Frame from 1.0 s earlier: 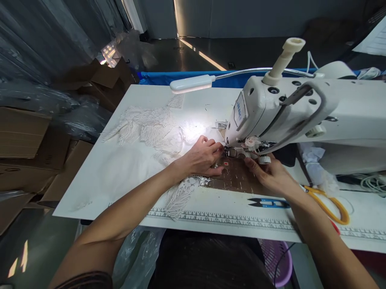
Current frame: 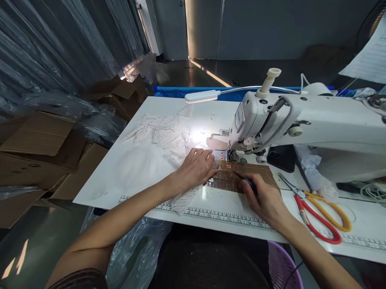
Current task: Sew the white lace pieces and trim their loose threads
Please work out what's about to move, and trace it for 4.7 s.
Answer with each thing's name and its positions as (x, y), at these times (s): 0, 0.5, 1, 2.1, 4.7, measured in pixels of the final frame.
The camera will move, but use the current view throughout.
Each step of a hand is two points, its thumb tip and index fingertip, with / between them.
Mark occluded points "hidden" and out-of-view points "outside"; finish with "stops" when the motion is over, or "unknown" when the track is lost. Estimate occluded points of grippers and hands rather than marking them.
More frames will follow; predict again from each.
white lace piece with beige lining: (188, 186) (188, 187) (194, 177) (199, 174) (241, 180)
blue thread snips: (247, 182) (225, 163) (234, 172) (225, 169) (327, 197)
left hand: (216, 171)/(214, 162) (210, 167)/(210, 168) (212, 152)/(201, 152) (216, 170)/(218, 151) (244, 195)/(231, 179)
right hand: (244, 184)/(240, 178) (227, 168)/(227, 161) (234, 171)/(230, 165) (223, 164)/(220, 179) (300, 191)/(277, 189)

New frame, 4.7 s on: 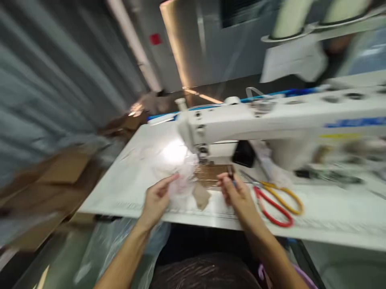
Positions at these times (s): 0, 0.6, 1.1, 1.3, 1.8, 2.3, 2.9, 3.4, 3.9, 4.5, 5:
white lace piece with beige lining: (184, 175) (150, 183) (158, 175) (160, 175) (168, 179) stops
blue thread snips: (232, 176) (167, 212) (177, 234) (182, 246) outside (260, 261) (257, 255) (242, 255) outside (244, 261) (221, 217)
sheer white mesh piece: hidden (153, 198) (174, 173) (172, 175) (191, 269) (229, 264) (203, 244) (199, 259) (210, 272) (197, 252) (172, 229)
left hand: (180, 184)/(180, 176) (147, 189)/(151, 173) (147, 186)/(155, 174) (150, 190)/(157, 178) (191, 250)/(208, 226) (202, 256)/(209, 205) (208, 243)/(206, 243) (212, 252)/(205, 243) (225, 262)/(235, 246) (169, 245)/(191, 216) (185, 223)/(175, 202)
right hand: (223, 176)/(217, 180) (164, 213)/(157, 199) (168, 161)/(180, 168) (167, 169)/(177, 178) (199, 263)/(194, 257) (243, 254)/(243, 257) (234, 243)/(237, 221) (220, 247)/(221, 245) (250, 266)/(250, 256) (225, 246)/(226, 235) (211, 207)/(213, 204)

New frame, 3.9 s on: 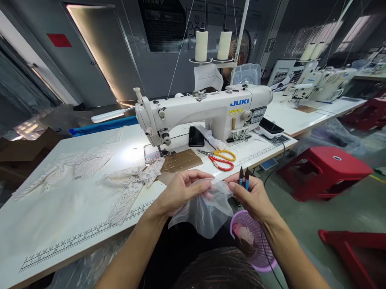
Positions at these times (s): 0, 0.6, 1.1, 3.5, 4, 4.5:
blue thread snips: (244, 179) (224, 179) (201, 176) (192, 156) stops
red and yellow handled scissors: (219, 159) (219, 159) (219, 159) (177, 222) (237, 186) (201, 218)
sheer white mesh piece: (206, 209) (193, 201) (162, 204) hidden hidden (160, 223)
left hand: (213, 185)/(215, 179) (169, 201)/(178, 181) (174, 190)/(158, 181) unknown
right hand: (227, 185)/(225, 184) (210, 183)/(207, 181) (190, 175)/(190, 176) (158, 260)/(168, 216) (224, 180)/(227, 173) (183, 232)/(184, 206)

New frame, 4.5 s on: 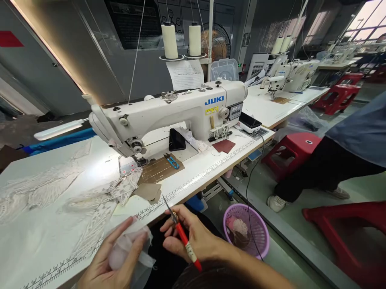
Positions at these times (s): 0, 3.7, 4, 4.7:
red and yellow handled scissors: (182, 233) hidden hidden outside
sheer white mesh piece: (133, 250) (127, 280) (128, 280) (143, 281)
left hand: (140, 230)/(126, 221) (148, 276)/(137, 254) (148, 275)/(138, 254) (139, 281)/(133, 258)

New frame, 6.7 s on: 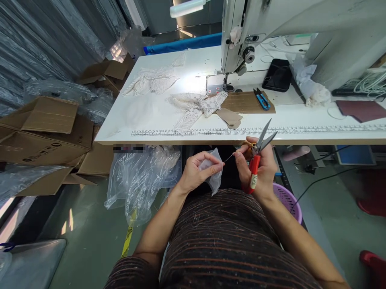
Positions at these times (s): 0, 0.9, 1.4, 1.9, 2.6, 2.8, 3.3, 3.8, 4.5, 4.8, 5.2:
red and yellow handled scissors: (256, 158) (257, 163) (232, 182) (231, 180) (225, 182) (224, 182) (248, 161) (236, 160) (218, 175) stops
sheer white mesh piece: (212, 169) (206, 168) (204, 161) (201, 163) (200, 168) (198, 170) (198, 173) (193, 168) (194, 159) stops
left hand: (224, 168)/(218, 166) (218, 163)/(209, 162) (215, 158)/(207, 156) (212, 157)/(204, 155) (210, 156)/(202, 154) (209, 159)/(201, 157) (213, 168)/(205, 163) (207, 161)/(199, 158) (206, 152)/(198, 150) stops
right hand: (235, 155)/(246, 141) (239, 162)/(246, 145) (221, 184)/(212, 178) (219, 182)/(211, 174) (214, 184)/(210, 170) (213, 181)/(212, 169) (222, 167)/(225, 151) (215, 162)/(219, 151) (206, 176)/(200, 175) (207, 177)/(203, 174) (206, 174)/(204, 171)

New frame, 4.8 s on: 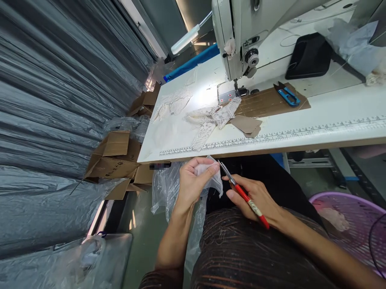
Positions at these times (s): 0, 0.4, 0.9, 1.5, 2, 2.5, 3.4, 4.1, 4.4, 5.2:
red and yellow handled scissors: (241, 192) (238, 192) (242, 194) (252, 189) (252, 189) (253, 200) (250, 201) (246, 198) (246, 197) (258, 197)
left hand: (220, 166)/(213, 165) (221, 168)/(213, 166) (222, 169)/(215, 167) (225, 178)/(215, 165) (223, 177)/(217, 164) (220, 172)/(215, 162) (222, 173)/(217, 161) (224, 177)/(219, 166) (225, 179)/(219, 163) (221, 174)/(212, 161)
right hand: (226, 194)/(224, 189) (226, 190)/(225, 185) (229, 193)/(229, 190) (225, 189)/(231, 172) (227, 189)/(227, 177) (237, 202)/(232, 195) (234, 203)/(236, 202) (234, 198)/(241, 210) (234, 197)/(240, 208) (238, 200)/(239, 192)

